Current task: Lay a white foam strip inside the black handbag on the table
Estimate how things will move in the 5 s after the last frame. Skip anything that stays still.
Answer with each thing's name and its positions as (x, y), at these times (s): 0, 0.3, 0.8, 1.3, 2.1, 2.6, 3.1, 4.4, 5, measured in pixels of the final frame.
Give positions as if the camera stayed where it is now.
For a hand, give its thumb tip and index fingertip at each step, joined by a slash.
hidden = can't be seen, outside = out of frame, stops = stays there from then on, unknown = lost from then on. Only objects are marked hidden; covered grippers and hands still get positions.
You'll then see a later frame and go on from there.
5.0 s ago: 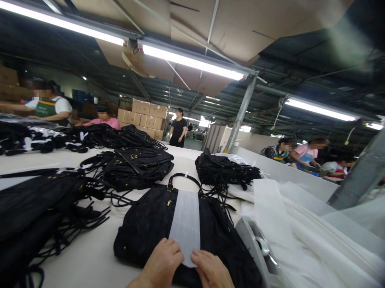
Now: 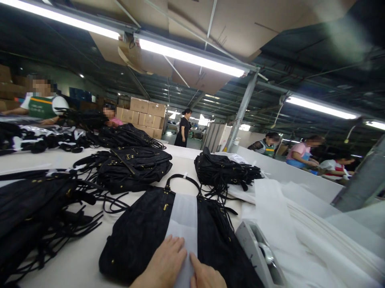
piece of clear tape: hidden hidden hidden outside (188, 234) (192, 229) (193, 224) hidden hidden
left hand: (175, 265)/(183, 254) (176, 258)/(187, 249) (177, 255)/(185, 251) (177, 254)/(184, 249) (180, 260)/(191, 243) (183, 260)/(193, 243) (184, 263)/(193, 243) (175, 249)/(182, 238) (177, 248)/(179, 251)
right hand: (200, 275)/(189, 252) (198, 255)/(192, 233) (289, 257)/(288, 275) (300, 287)/outside (191, 231)/(193, 234) (193, 224)/(192, 228) (197, 219)/(198, 220) (290, 271)/outside outside

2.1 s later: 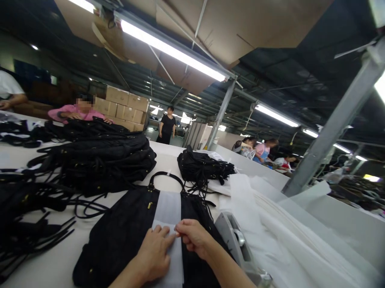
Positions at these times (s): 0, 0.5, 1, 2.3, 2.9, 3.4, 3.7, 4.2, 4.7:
piece of clear tape: (176, 230) (177, 225) (178, 220) hidden hidden hidden hidden hidden hidden
piece of clear tape: hidden hidden hidden hidden (275, 284) (190, 240) (155, 221) (157, 216) (160, 210)
left hand: (167, 257)/(177, 239) (170, 256)/(178, 238) (170, 259)/(179, 238) (162, 246)/(168, 235) (164, 246)/(166, 248) (161, 255)/(166, 244) (161, 256)/(164, 247) (160, 252)/(163, 247) (161, 251)/(163, 247)
right hand: (178, 228)/(180, 230) (178, 220)/(178, 224) (182, 215)/(183, 215) (257, 248)/(260, 261) (277, 287)/outside unknown

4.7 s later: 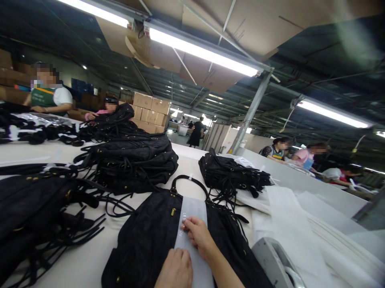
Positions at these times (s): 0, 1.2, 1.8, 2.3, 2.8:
piece of clear tape: (184, 219) (183, 229) (181, 228) (182, 230) hidden
left hand: (186, 269)/(188, 263) (188, 283)/(188, 263) (188, 282)/(188, 263) (188, 278)/(187, 265) (189, 279)/(182, 282)
right hand: (181, 218)/(184, 224) (185, 222)/(186, 224) (182, 224)/(190, 220) (182, 226)/(189, 220) (179, 233)/(178, 220)

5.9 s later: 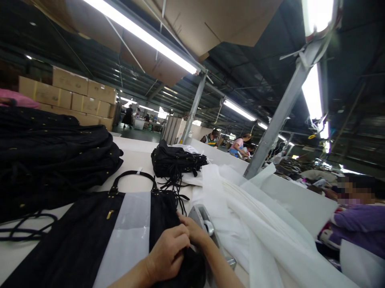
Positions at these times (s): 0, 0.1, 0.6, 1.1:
left hand: (181, 256)/(185, 253) (182, 257)/(185, 256) (184, 243)/(185, 245) (191, 255)/(198, 255)
right hand: (176, 231)/(171, 233) (171, 226)/(167, 227) (201, 250)/(193, 247) outside/(198, 272)

